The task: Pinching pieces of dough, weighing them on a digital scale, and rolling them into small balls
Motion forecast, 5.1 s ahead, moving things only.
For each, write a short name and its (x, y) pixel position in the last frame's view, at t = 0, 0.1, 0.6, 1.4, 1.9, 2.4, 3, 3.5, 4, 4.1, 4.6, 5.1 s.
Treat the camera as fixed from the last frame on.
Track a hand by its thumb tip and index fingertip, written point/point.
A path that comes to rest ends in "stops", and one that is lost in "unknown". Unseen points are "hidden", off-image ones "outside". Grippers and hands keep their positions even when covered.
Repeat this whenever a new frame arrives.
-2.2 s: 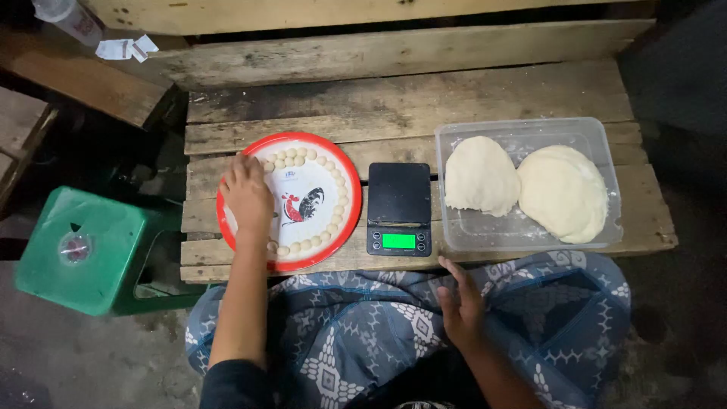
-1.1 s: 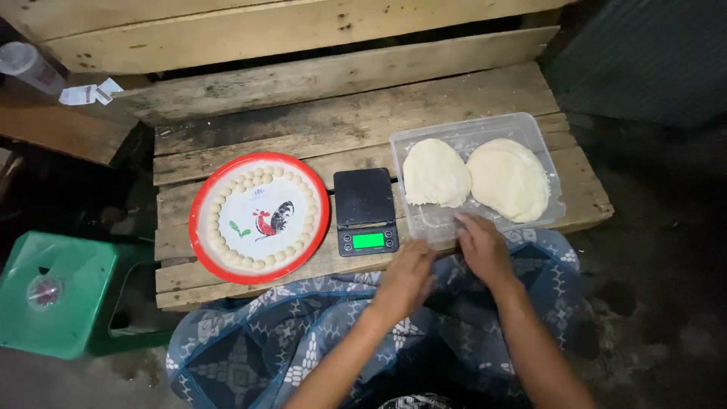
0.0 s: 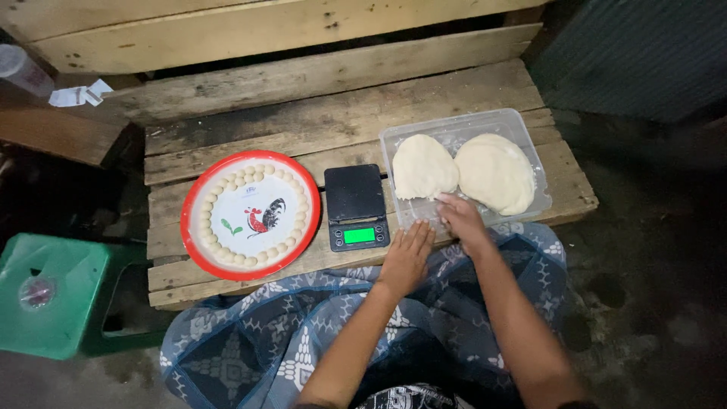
small dough piece: hidden hidden hidden hidden hidden (423, 210) (374, 191) (356, 203) (345, 199) stops
left hand: (424, 267)/(434, 232) (423, 264)/(435, 231) (419, 263)/(433, 232) (423, 257)/(435, 232) (421, 257)/(434, 232) (422, 255)/(434, 233) (426, 260)/(430, 243) (426, 261)/(429, 245) (425, 259)/(431, 244) (427, 259)/(434, 238) (403, 312)/(395, 316) (382, 291)/(385, 300)
right hand: (440, 207)/(438, 199) (453, 206)/(455, 195) (440, 195)/(434, 196) (439, 200)/(439, 197) (434, 203)/(433, 200) (422, 215)/(423, 201) (360, 190)/(360, 182) (356, 192)/(353, 185) (375, 191)/(375, 188) (394, 203)/(403, 196) (443, 232)/(445, 231) (438, 213)/(449, 206)

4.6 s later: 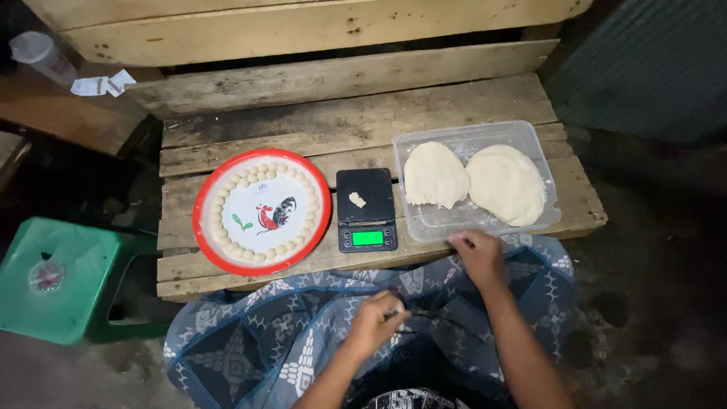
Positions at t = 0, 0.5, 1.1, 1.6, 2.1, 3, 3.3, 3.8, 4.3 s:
small dough piece: (357, 200) (357, 200) (357, 200) (357, 200) (376, 206) (414, 296) (438, 352) hidden hidden
left hand: (409, 315)/(401, 318) (390, 293)/(392, 302) (389, 296)/(394, 293) (361, 218)/(352, 202) (375, 209)/(366, 207) (407, 330)/(446, 274) (401, 338)/(433, 291) (416, 384)/(416, 315) (411, 311)/(409, 277)
right hand: (452, 238)/(454, 238) (447, 219)/(459, 213) (457, 202)/(457, 202) (464, 212)/(469, 198) (445, 239)/(451, 221) (456, 302)/(463, 251) (442, 348)/(456, 284) (440, 381)/(455, 309) (419, 371)/(436, 304)

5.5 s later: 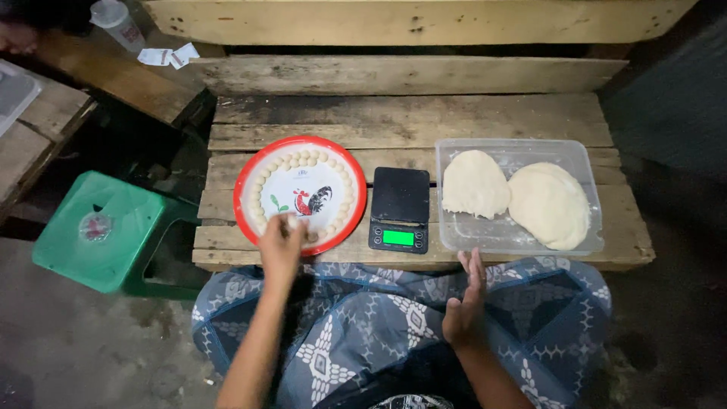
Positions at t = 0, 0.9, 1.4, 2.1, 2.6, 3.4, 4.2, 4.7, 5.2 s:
small dough piece: hidden hidden hidden hidden hidden (482, 219) (410, 200) (402, 199) (402, 199)
left hand: (306, 221)/(297, 221) (283, 172)/(277, 166) (377, 240)/(367, 248) (483, 285)/(484, 249) (474, 286)/(483, 250) (475, 283)/(483, 248) (474, 280)/(479, 265) (474, 278)/(477, 259) (432, 302)/(430, 310)
right hand: (455, 304)/(472, 261) (442, 276)/(458, 252) (449, 269)/(458, 250) (485, 224)/(479, 215) (484, 208)/(486, 207) (485, 226)/(483, 224) (417, 192)/(415, 177) (440, 203)/(446, 194) (503, 254)/(503, 238)

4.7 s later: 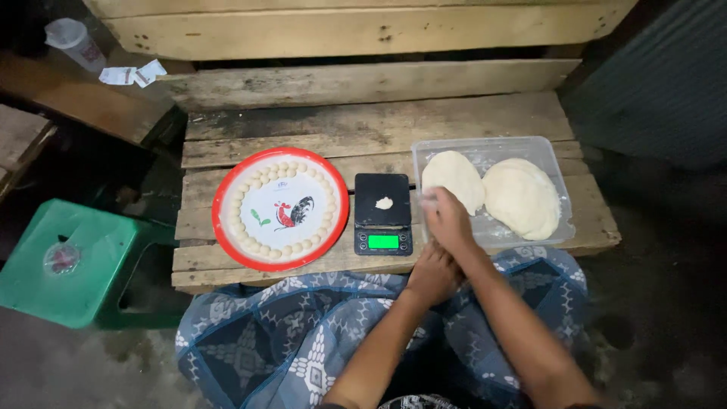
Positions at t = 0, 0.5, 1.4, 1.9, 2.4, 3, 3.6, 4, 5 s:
left hand: (459, 273)/(461, 255) (422, 300)/(421, 308) (402, 306)/(408, 297) (395, 297)/(400, 292) (393, 293)/(397, 286) (390, 293)/(394, 282) (387, 295)/(393, 288) (392, 289)/(397, 285) (382, 202)/(382, 187)
right hand: (422, 203)/(426, 194) (485, 247)/(484, 232) (464, 219)/(473, 210) (464, 214)/(466, 213) (449, 215)/(448, 211) (389, 198)/(398, 192) (485, 238)/(490, 232) (467, 229)/(468, 225) (465, 231)/(466, 226)

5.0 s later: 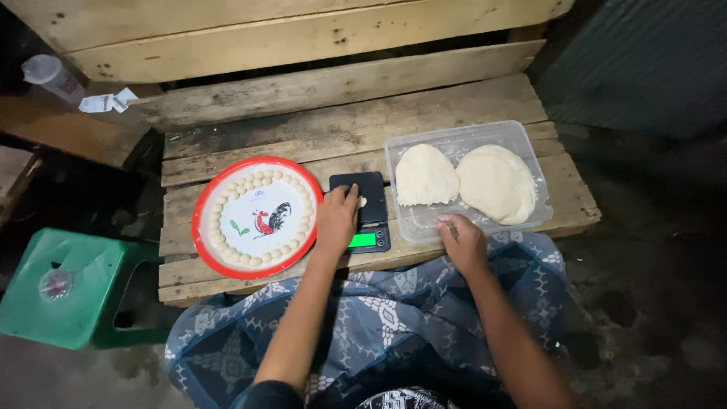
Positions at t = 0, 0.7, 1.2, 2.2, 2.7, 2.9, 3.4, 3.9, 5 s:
small dough piece: (361, 201) hidden hidden hidden hidden hidden hidden hidden (229, 200)
left hand: (355, 203)/(354, 188) (416, 255)/(428, 242) (376, 282)/(417, 262) (358, 288)/(373, 248) (418, 286)/(367, 306) (398, 315)/(402, 289) (380, 303)/(394, 286) (343, 288)/(344, 281) (230, 206)/(219, 184)
right hand: (440, 224)/(441, 219) (424, 235)/(412, 226) (375, 356)/(378, 286) (388, 350)/(381, 291) (403, 292)/(411, 264) (404, 297)/(412, 272) (374, 320)/(376, 274) (392, 312)/(390, 263) (386, 271)/(387, 252)

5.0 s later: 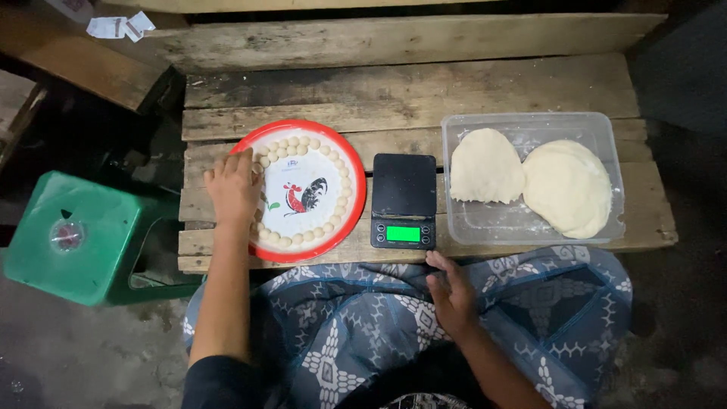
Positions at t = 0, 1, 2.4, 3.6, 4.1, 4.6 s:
small dough piece: hidden hidden hidden (427, 219) (404, 170) (404, 170)
left hand: (258, 175)/(248, 151) (498, 270)/(505, 247) (485, 275)/(496, 244) (431, 224)/(425, 225) (410, 208)/(410, 193) (405, 292)/(404, 294)
right hand: (431, 278)/(434, 256) (493, 218)/(490, 216) (485, 208)/(485, 205) (476, 259)/(517, 229) (481, 255)/(505, 230) (466, 252)/(473, 240)

